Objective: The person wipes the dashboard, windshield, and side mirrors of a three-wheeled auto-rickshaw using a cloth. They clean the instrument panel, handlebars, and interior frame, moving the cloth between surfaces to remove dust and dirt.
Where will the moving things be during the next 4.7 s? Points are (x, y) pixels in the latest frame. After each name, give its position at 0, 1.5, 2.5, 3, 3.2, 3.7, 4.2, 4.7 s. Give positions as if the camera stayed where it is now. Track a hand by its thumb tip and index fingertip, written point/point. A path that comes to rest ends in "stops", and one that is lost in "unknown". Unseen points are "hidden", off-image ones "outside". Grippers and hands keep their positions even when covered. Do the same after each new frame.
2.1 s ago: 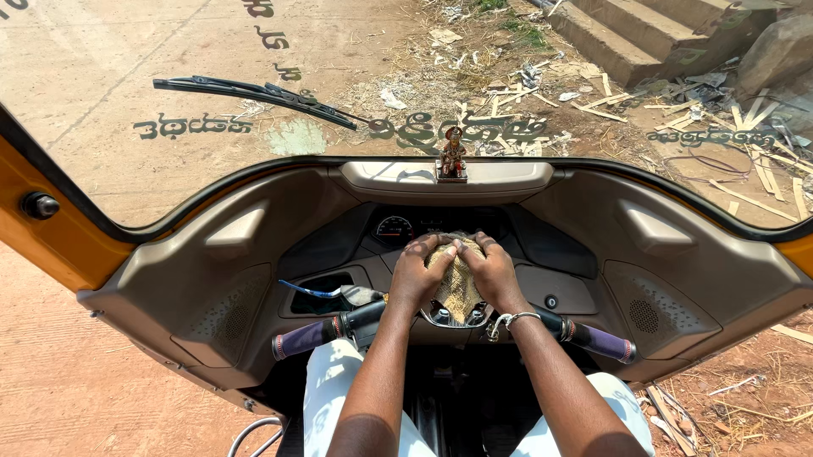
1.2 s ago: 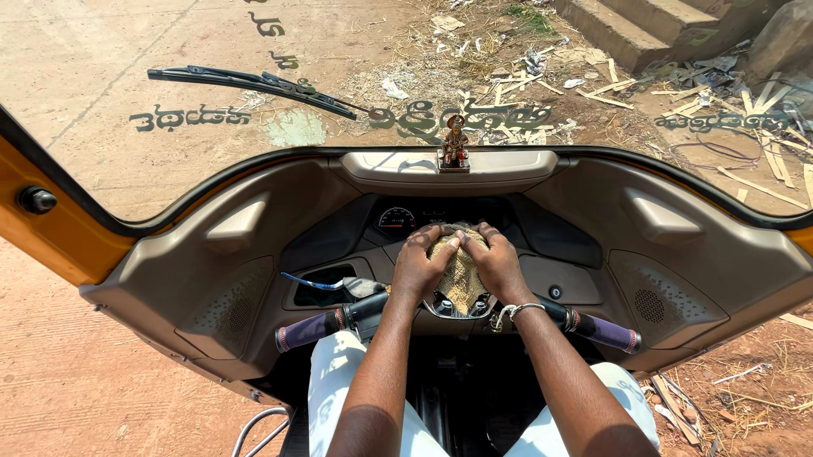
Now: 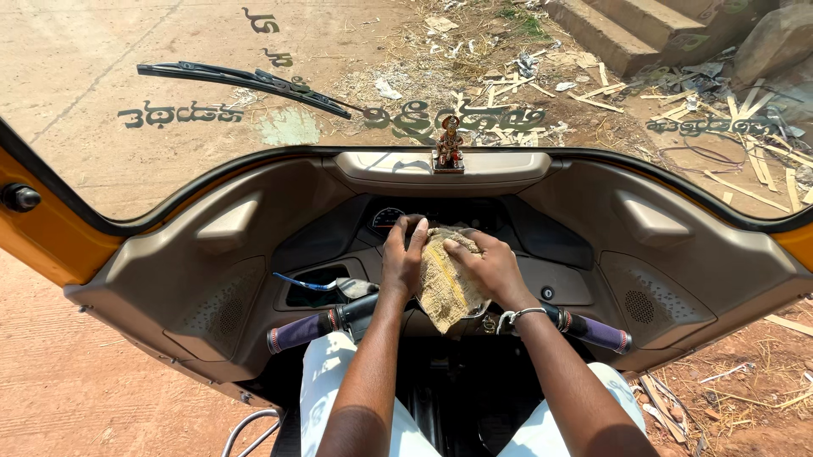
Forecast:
tan cleaning cloth: (447, 279) (472, 257) (460, 271) (454, 265) (454, 267) (506, 290) (496, 281) (504, 304)
left hand: (424, 222)/(423, 218) (430, 226)/(424, 223) (430, 225)/(424, 218) (429, 225)/(423, 222) (437, 231)/(428, 223) (442, 232)/(432, 228) (452, 237)/(432, 233) (452, 235)/(428, 232)
right hand: (450, 245)/(457, 240) (433, 250)/(430, 246) (446, 258)/(452, 237) (461, 262)/(465, 230) (464, 241)/(462, 254) (524, 302)/(527, 298) (503, 296)/(499, 284) (505, 306)/(516, 285)

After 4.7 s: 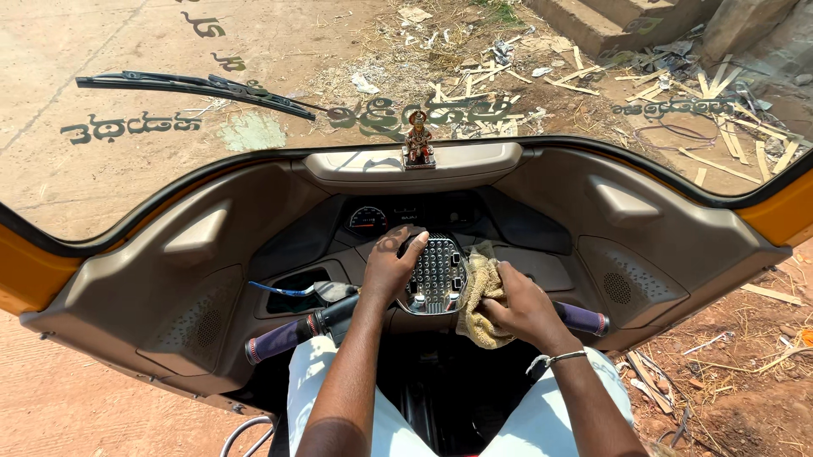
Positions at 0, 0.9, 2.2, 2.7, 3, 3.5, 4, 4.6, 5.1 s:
tan cleaning cloth: (483, 300) (483, 294) (516, 298) (488, 294) (526, 298) (497, 293) (523, 293) (533, 294) (536, 294)
left hand: (424, 236)/(402, 234) (416, 233)/(413, 233) (475, 249)/(466, 248) stops
right hand: (484, 302)/(493, 280) (472, 308)/(480, 263) (550, 303)/(541, 273) (488, 298)/(488, 273) (554, 306)/(552, 275) (503, 292)/(508, 274) (484, 287)/(484, 258) (489, 284)/(501, 267) (546, 291)/(560, 277)

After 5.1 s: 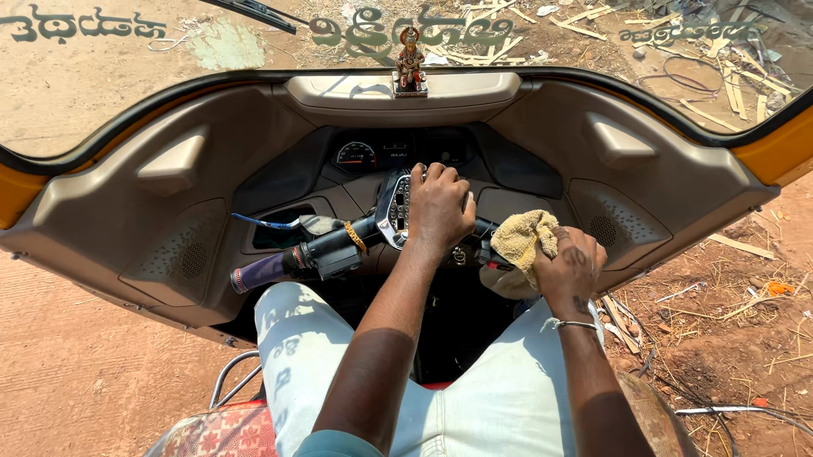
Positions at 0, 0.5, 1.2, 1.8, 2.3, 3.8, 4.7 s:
tan cleaning cloth: (523, 246) (502, 244) (451, 205) (424, 194) (414, 232) (324, 251) (304, 254)
left hand: (467, 198)/(460, 194) (468, 175)/(466, 180) (409, 126)/(423, 123) (384, 170)/(389, 165) (341, 217)/(304, 171) (340, 226)/(336, 211) (261, 214)/(263, 196)
right hand: (534, 244)/(550, 231) (448, 225)/(461, 208) (410, 188)/(420, 160) (400, 188)/(398, 168) (328, 147)/(286, 166) (362, 199)/(377, 187) (362, 202)/(372, 198)

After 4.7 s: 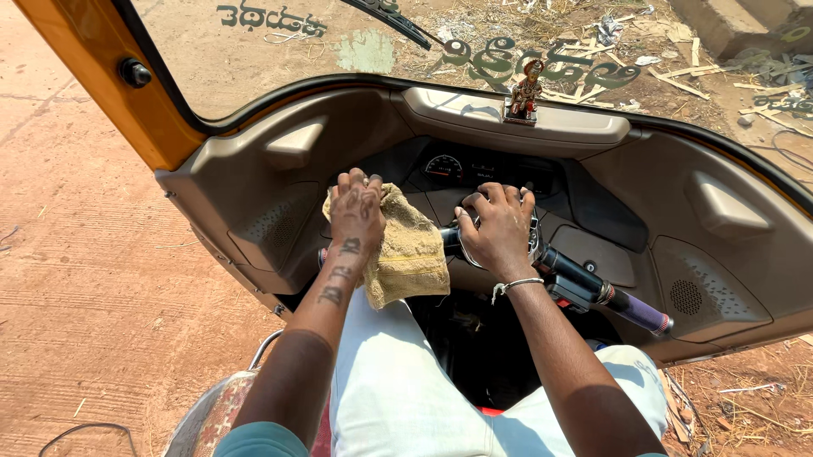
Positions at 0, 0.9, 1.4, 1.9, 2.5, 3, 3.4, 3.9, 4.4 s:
tan cleaning cloth: (396, 248) (591, 4) (497, 34) outside outside outside outside outside outside
left hand: (370, 204)/(376, 189) (414, 223)/(404, 224) (415, 230)/(403, 230) (416, 228)/(407, 227) (424, 37)/outside (470, 26)/outside outside outside outside
right hand: (460, 213)/(468, 213) (565, 33)/outside (464, 55)/(463, 11) outside (376, 3)/outside outside outside outside (281, 0)/outside

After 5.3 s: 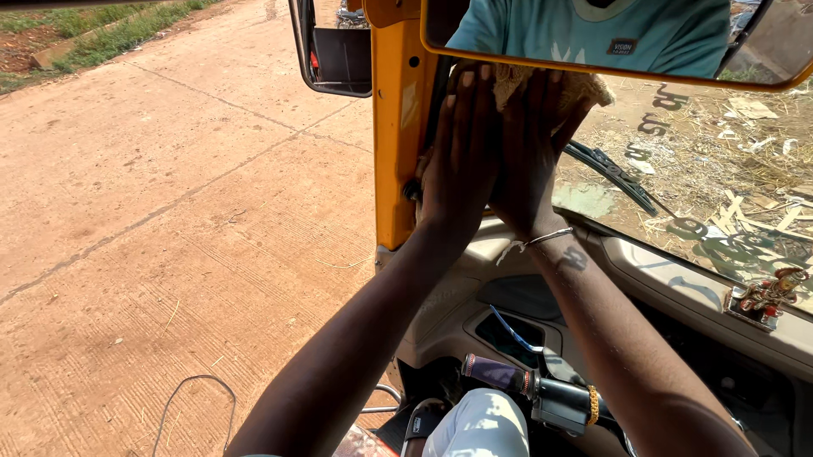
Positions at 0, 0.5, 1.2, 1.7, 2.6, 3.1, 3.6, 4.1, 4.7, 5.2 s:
tan cleaning cloth: (521, 114) (477, 162) (496, 108) (571, 103) (638, 141) (810, 45) outside outside outside outside
left hand: (492, 130)/(497, 86) (458, 204)/(465, 158) (486, 132)/(474, 87) (556, 106)/(543, 54) (635, 124)/(630, 83) (672, 139)/(692, 65) (705, 164)/(720, 100) outside outside outside
right hand: (478, 145)/(520, 91) (456, 204)/(476, 153) (485, 122)/(493, 79) (558, 87)/(566, 49) unknown

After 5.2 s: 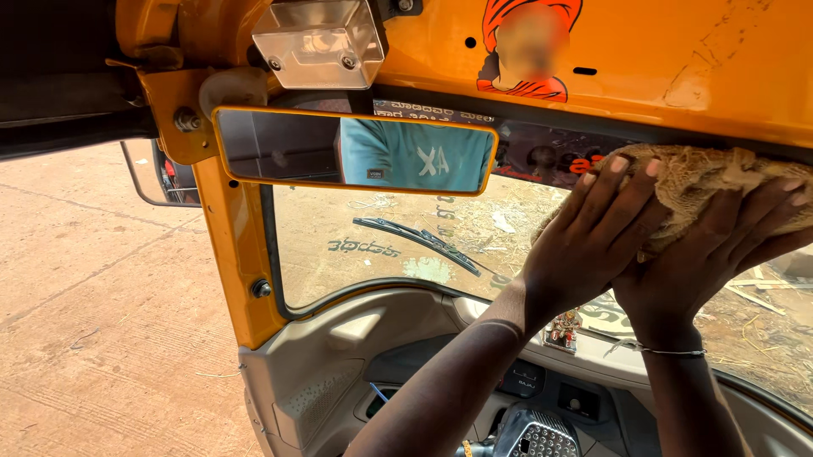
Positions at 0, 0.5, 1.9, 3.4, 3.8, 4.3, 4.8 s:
tan cleaning cloth: (686, 203) (577, 174) (603, 226) (511, 312) (486, 327) (564, 358) (595, 357)
left hand: (640, 230)/(658, 196) (519, 222)/(521, 179) (560, 259)/(570, 220) (500, 339)/(509, 299) (468, 353)/(477, 315) (585, 397)/(592, 341) (604, 387)/(618, 339)
right hand: (621, 224)/(726, 187) (518, 207)/(569, 167) (568, 253)/(612, 220) (514, 332)/(519, 309) (490, 344)/(490, 323) (593, 379)/(605, 354) (581, 394)/(624, 348)

